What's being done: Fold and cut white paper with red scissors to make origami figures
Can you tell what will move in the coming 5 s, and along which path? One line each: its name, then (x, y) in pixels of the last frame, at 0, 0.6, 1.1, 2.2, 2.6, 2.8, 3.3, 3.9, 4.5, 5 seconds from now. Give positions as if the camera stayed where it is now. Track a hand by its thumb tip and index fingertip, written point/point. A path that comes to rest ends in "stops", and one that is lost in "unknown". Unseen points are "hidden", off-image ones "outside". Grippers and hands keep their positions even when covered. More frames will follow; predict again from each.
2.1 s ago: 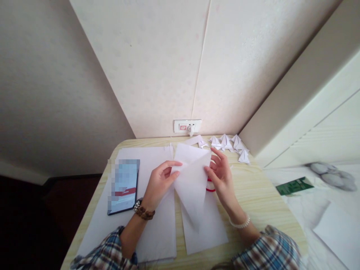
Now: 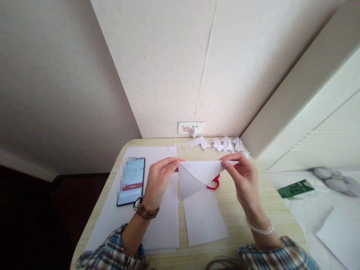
white origami paper with diagonal creases: (196, 175) (194, 215) outside outside outside outside outside outside outside outside
left hand: (181, 160)/(185, 162) (169, 188)/(171, 194) (200, 230)/(203, 246) (215, 258)/(218, 262) (216, 256)/(219, 264) (213, 253)/(219, 266) (214, 256)/outside (213, 255)/outside (182, 238)/(182, 244) (209, 249)/(212, 259)
right hand: (223, 160)/(223, 162) (251, 198)/(254, 204) (239, 239)/(234, 239) (220, 255)/(230, 269) (222, 253)/(231, 267) (220, 255)/outside (223, 258)/outside (225, 265)/outside (241, 240)/(244, 255) (222, 249)/(229, 263)

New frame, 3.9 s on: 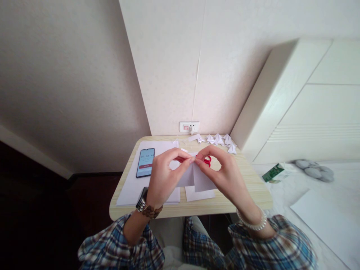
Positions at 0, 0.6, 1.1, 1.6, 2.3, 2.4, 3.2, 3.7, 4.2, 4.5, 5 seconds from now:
white origami paper with diagonal creases: (193, 175) (185, 166) (193, 175) (193, 176) (194, 176) (192, 173) (191, 172) (180, 163) (187, 168) (190, 169) (190, 172)
left hand: (192, 158)/(193, 162) (180, 150)/(180, 153) (191, 159)/(192, 162) (192, 159)/(193, 163) (193, 159)/(194, 163) (190, 158)/(191, 161) (189, 158)/(189, 161) (175, 151)/(175, 153) (186, 155)/(186, 158) (188, 157)/(189, 158) (186, 155)/(186, 156)
right hand: (196, 159)/(198, 164) (206, 158)/(206, 163) (197, 160)/(199, 164) (197, 161)/(200, 164) (197, 161)/(199, 164) (198, 162)/(200, 165) (199, 163)/(202, 165) (212, 160)/(214, 163) (199, 163)/(202, 162) (199, 161)/(202, 163) (197, 160)/(199, 163)

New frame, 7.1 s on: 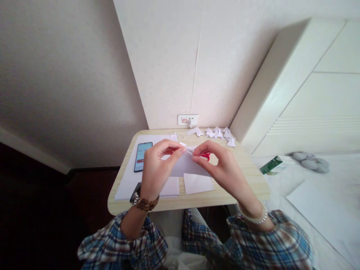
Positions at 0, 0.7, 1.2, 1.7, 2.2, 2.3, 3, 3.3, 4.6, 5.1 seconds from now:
white origami paper with diagonal creases: (187, 164) (194, 166) (199, 169) (210, 160) (224, 154) (217, 154) (201, 172) (205, 165) (192, 171) (191, 170)
left hand: (184, 148)/(185, 151) (191, 156)/(193, 157) (190, 159)/(192, 160) (177, 160)/(181, 162) (161, 156)/(162, 157) (161, 153)/(162, 153) (193, 156)/(197, 158) (184, 158)/(187, 162) (191, 155)/(192, 156) (190, 155)/(191, 157)
right hand: (193, 156)/(195, 157) (195, 153)/(197, 157) (198, 153)/(198, 157) (220, 143)/(222, 149) (242, 134)/(243, 139) (234, 137)/(236, 141) (199, 153)/(200, 157) (212, 146)/(214, 152) (195, 154)/(195, 156) (192, 156)/(193, 158)

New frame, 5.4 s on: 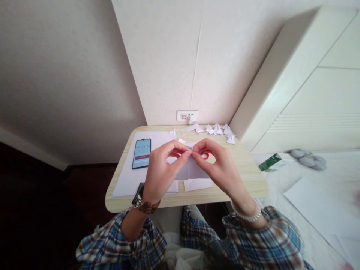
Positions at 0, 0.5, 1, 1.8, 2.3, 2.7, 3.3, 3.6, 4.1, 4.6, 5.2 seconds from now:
white origami paper with diagonal creases: (191, 169) (186, 164) (187, 164) (171, 154) (186, 166) (187, 166) (191, 168) (193, 168) (197, 166) (215, 155) (195, 164)
left hand: (189, 152)/(190, 154) (182, 147)/(183, 150) (183, 149)/(183, 152) (164, 141)/(161, 143) (185, 151)/(184, 154) (184, 152)/(184, 155) (189, 156)/(189, 159) (190, 157)/(192, 158) (187, 157)/(189, 160) (162, 157)/(163, 159) (188, 159)/(188, 161)
right hand: (193, 153)/(192, 156) (195, 154)/(195, 156) (194, 153)/(194, 157) (214, 151)/(215, 155) (191, 155)/(192, 155) (193, 156)/(194, 159) (191, 154)/(193, 155) (192, 154)/(193, 156) (200, 149)/(200, 153) (230, 138)/(230, 143) (202, 149)/(202, 150)

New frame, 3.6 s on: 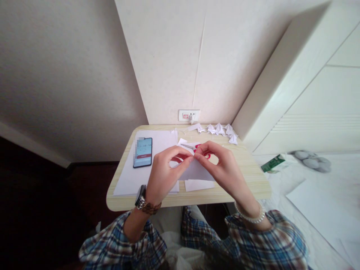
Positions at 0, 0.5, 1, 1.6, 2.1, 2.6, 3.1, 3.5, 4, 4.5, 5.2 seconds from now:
white origami paper with diagonal creases: (195, 170) (199, 167) (218, 156) (197, 165) (191, 163) (190, 162) (190, 162) (196, 160) (195, 160) (198, 155) (183, 154)
left hand: (192, 158)/(194, 159) (189, 158)/(191, 161) (164, 157)/(164, 159) (190, 160)/(190, 161) (190, 158)/(189, 152) (188, 153)/(186, 151) (186, 150)/(180, 145) (184, 149)/(183, 147) (184, 147)/(182, 144) (184, 150)/(181, 144) (171, 140)/(181, 132)
right hand: (194, 154)/(195, 157) (203, 150)/(203, 154) (233, 139)/(234, 144) (204, 149)/(204, 150) (206, 163)/(204, 153) (212, 166)/(211, 153) (219, 160)/(222, 146) (215, 167)/(214, 164) (214, 162)/(213, 163) (216, 157)/(212, 161) (206, 177)/(192, 173)

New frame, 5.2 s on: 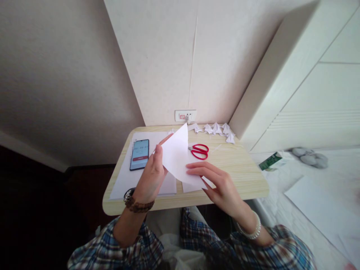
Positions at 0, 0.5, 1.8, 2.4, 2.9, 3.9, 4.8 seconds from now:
white origami paper with diagonal creases: (177, 155) (178, 153) (187, 169) (187, 170) (169, 166) (181, 181) (192, 167)
left hand: (163, 142)/(175, 133) (174, 149)/(179, 140) (184, 159)/(187, 161) (184, 160)/(188, 162) (158, 151)/(158, 153) (181, 163)/(181, 165) (181, 170)/(187, 168)
right hand: (200, 178)/(186, 175) (209, 166)/(197, 160) (191, 159)/(190, 161) (191, 161)/(189, 162) (211, 160)/(211, 162) (191, 187)/(183, 176) (202, 165)/(202, 164)

